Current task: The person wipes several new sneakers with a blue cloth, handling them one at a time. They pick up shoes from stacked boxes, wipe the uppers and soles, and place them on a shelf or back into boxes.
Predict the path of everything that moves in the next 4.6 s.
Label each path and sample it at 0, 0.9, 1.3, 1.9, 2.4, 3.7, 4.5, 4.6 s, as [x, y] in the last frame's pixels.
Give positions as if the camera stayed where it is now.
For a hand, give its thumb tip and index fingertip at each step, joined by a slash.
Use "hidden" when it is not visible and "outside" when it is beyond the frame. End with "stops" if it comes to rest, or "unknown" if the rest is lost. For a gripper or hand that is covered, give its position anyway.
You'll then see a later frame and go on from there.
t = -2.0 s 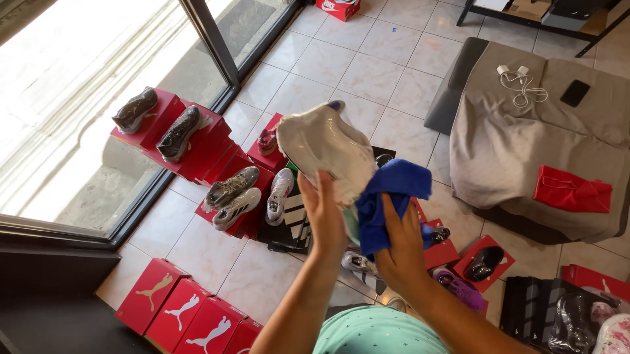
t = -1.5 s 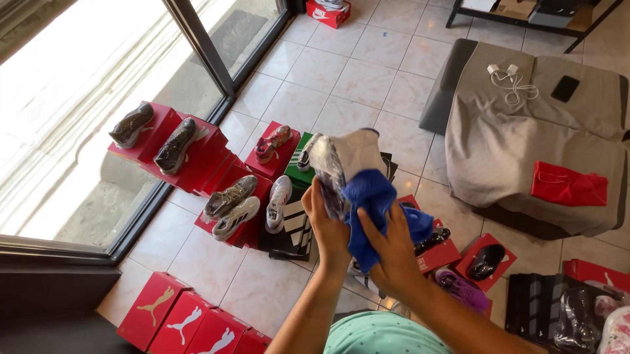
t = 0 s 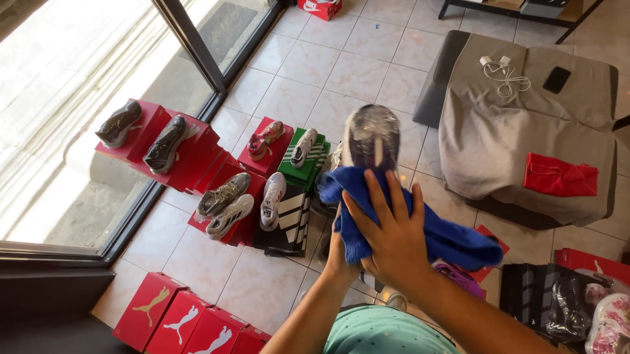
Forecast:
white sneaker with teal and purple sole: [370, 152] [370, 210] [353, 202] [338, 165] [364, 176] [309, 206] [274, 172] [297, 179]
blue cloth: [394, 216] [398, 179] [367, 169] [400, 210] [405, 204] [302, 143] [304, 194] [328, 170]
left hand: [344, 207]/[348, 187] [356, 226]/[367, 196] [336, 205]/[362, 197] [320, 185]/[346, 174] [340, 187]/[366, 193] [298, 207]/[299, 180] [275, 182]/[253, 149] [302, 193]/[277, 152]
right hand: [357, 242]/[345, 194] [401, 214]/[415, 149] [363, 204]/[359, 164] [420, 238]/[429, 199] [412, 206]/[412, 168] [299, 156]/[292, 137] [296, 205]/[302, 179] [336, 163]/[327, 149]

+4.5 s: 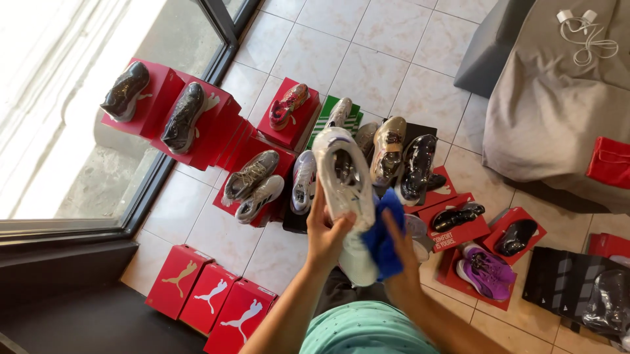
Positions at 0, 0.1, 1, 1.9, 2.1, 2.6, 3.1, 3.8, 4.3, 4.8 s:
white sneaker with teal and purple sole: [348, 202] [380, 218] [357, 216] [343, 228] [338, 217] [330, 203] [324, 197] [319, 195] [318, 197] [333, 209]
blue cloth: [386, 234] [417, 206] [379, 203] [340, 265] [329, 253] [306, 242] [302, 239] [336, 222] [334, 226] [357, 235]
white sneaker with red stripes: [303, 181] [303, 181] [303, 181] [303, 181] [303, 181] [307, 169] [265, 155] [265, 152] [277, 148] [303, 161]
black shoebox with white stripes: [298, 211] [298, 211] [298, 211] [298, 211] [298, 211] [298, 211] [298, 211] [325, 193] [325, 196] [339, 207]
left hand: [354, 221]/[321, 173] [392, 242]/[358, 185] [325, 221]/[349, 190] [316, 192]/[306, 169] [312, 198]/[292, 177] [303, 193]/[291, 173] [264, 180]/[251, 157] [265, 165]/[249, 153] [272, 173]/[258, 155] [298, 186]/[285, 169]
right hand: [376, 246]/[383, 215] [429, 200]/[415, 177] [393, 210]/[382, 211] [363, 239]/[353, 239] [355, 229]/[343, 228] [342, 227]/[328, 222] [331, 218]/[321, 216] [326, 201]/[344, 199] [324, 209]/[338, 208] [342, 222]/[353, 220]

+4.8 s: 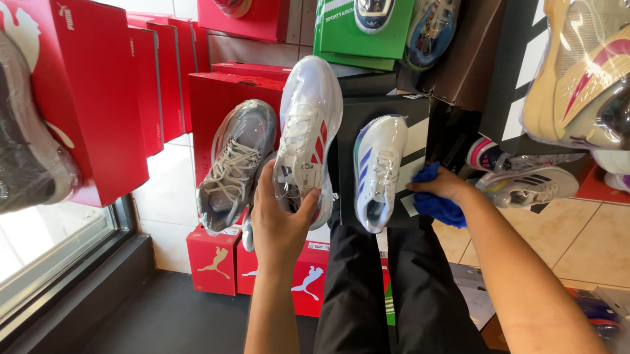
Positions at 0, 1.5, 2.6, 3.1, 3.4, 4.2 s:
white sneaker with teal and purple sole: [380, 172] [383, 166] [380, 219] outside outside hidden
blue cloth: [436, 202] [431, 197] [445, 234] outside [484, 257] hidden
white sneaker with red stripes: [307, 128] [327, 113] [303, 126] hidden hidden hidden
black shoebox with white stripes: [384, 159] [396, 154] [387, 203] hidden hidden hidden
left hand: [318, 191]/[274, 160] [335, 158]/[310, 139] [340, 202]/[318, 176] unknown
right hand: [404, 189]/[417, 174] [406, 178]/[418, 161] [418, 226]/[414, 189] outside [439, 318]/[416, 279] unknown

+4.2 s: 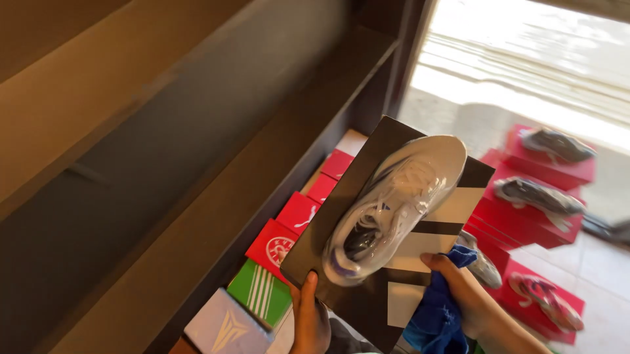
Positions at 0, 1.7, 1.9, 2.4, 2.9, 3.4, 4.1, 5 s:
white sneaker with teal and purple sole: [394, 208] outside outside outside hidden hidden hidden hidden
blue cloth: [440, 310] [227, 293] outside outside outside outside outside outside
black shoebox with white stripes: [392, 236] outside outside outside outside stops
left hand: [311, 279]/[309, 256] outside outside outside unknown
right hand: [429, 258]/[421, 264] [159, 255]/[141, 224] [32, 344]/outside outside/[4, 353] outside outside outside outside

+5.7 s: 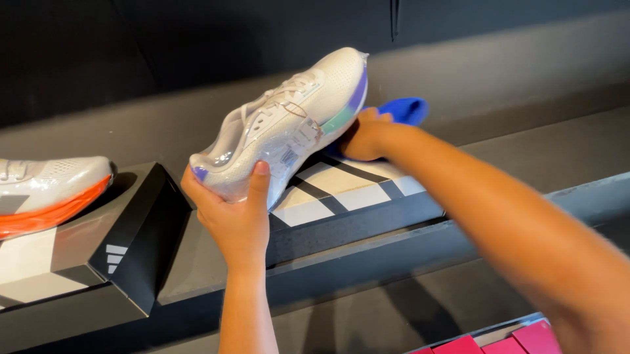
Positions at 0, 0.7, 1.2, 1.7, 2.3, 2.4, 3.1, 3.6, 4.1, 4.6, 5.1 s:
white sneaker with teal and purple sole: [283, 126] [340, 116] [354, 107] [348, 109] [350, 111] [305, 224] stops
blue cloth: [399, 113] [426, 156] [442, 177] [451, 176] [479, 177] [534, 160] [360, 106] [354, 113] [441, 231] [145, 306] [245, 259]
black shoebox with white stripes: [349, 202] [349, 202] [349, 202] [349, 202] [349, 202] [349, 202] [313, 174] [298, 181] [304, 201] [368, 276] [385, 280]
left hand: [268, 151]/[203, 148] [319, 123]/[274, 99] [332, 120]/[284, 94] [329, 133]/[279, 97] [305, 142]/[249, 86] [297, 140]/[222, 78] [351, 193]/[321, 168] [344, 195]/[314, 168] [425, 317]/[390, 210] [150, 347]/[140, 317] [242, 268]/[245, 257]
right hand: [339, 143]/[342, 132] [383, 194]/[375, 178] [400, 197]/[398, 181] [426, 194]/[427, 179] [483, 208]/[495, 174] [502, 175]/[520, 132] [366, 115]/[357, 110] [355, 136]/[351, 123] [446, 232]/[437, 213] [451, 270]/[451, 255] [495, 248]/[486, 227]

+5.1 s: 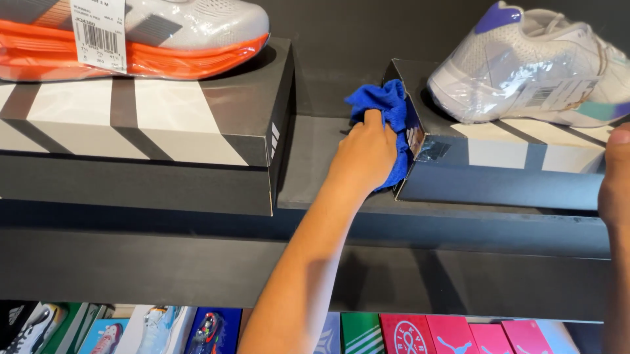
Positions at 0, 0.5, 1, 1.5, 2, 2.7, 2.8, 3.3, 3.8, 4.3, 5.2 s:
white sneaker with teal and purple sole: [537, 69] [537, 69] [537, 69] [537, 69] [537, 69] [415, 52] [410, 50] [339, 49] [339, 49] hidden hidden
blue cloth: [386, 123] [375, 112] [368, 39] [487, 54] [440, 97] [496, 164] [494, 163] [545, 157] outside outside outside
black shoebox with white stripes: [512, 157] [506, 133] [527, 111] outside outside [380, 117] [371, 114] [281, 132] [281, 132] hidden hidden
left hand: [389, 127]/[380, 125] [380, 103]/[376, 104] [381, 81]/[376, 34] [533, 89]/[547, 68] [456, 128]/[463, 106] [519, 177]/[536, 185] [518, 178]/[536, 184] [560, 183]/[580, 173] outside/[625, 273] outside outside
right hand: [625, 140]/[611, 128] [600, 116]/[605, 115] [544, 103]/[554, 102] [538, 63]/[540, 16] outside [512, 112]/[504, 67] [512, 109]/[505, 67] [621, 135]/[620, 77] outside outside outside

